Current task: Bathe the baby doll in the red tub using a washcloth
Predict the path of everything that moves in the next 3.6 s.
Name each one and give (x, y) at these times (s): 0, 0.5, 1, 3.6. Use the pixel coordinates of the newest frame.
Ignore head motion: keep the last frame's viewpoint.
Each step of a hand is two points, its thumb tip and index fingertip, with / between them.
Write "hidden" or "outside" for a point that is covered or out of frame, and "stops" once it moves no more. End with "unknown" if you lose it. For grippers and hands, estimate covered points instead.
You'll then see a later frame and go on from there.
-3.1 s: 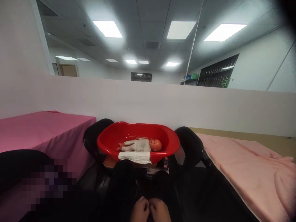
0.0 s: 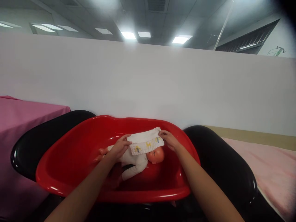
white patterned washcloth: (146, 141) (148, 144) (146, 145) (141, 148)
right hand: (159, 135)/(159, 134) (158, 134)/(157, 134) (161, 131)/(159, 133) (152, 147)/(153, 143)

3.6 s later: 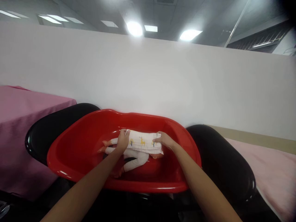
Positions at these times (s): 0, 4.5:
left hand: (129, 130)/(128, 131) (148, 149)/(149, 142)

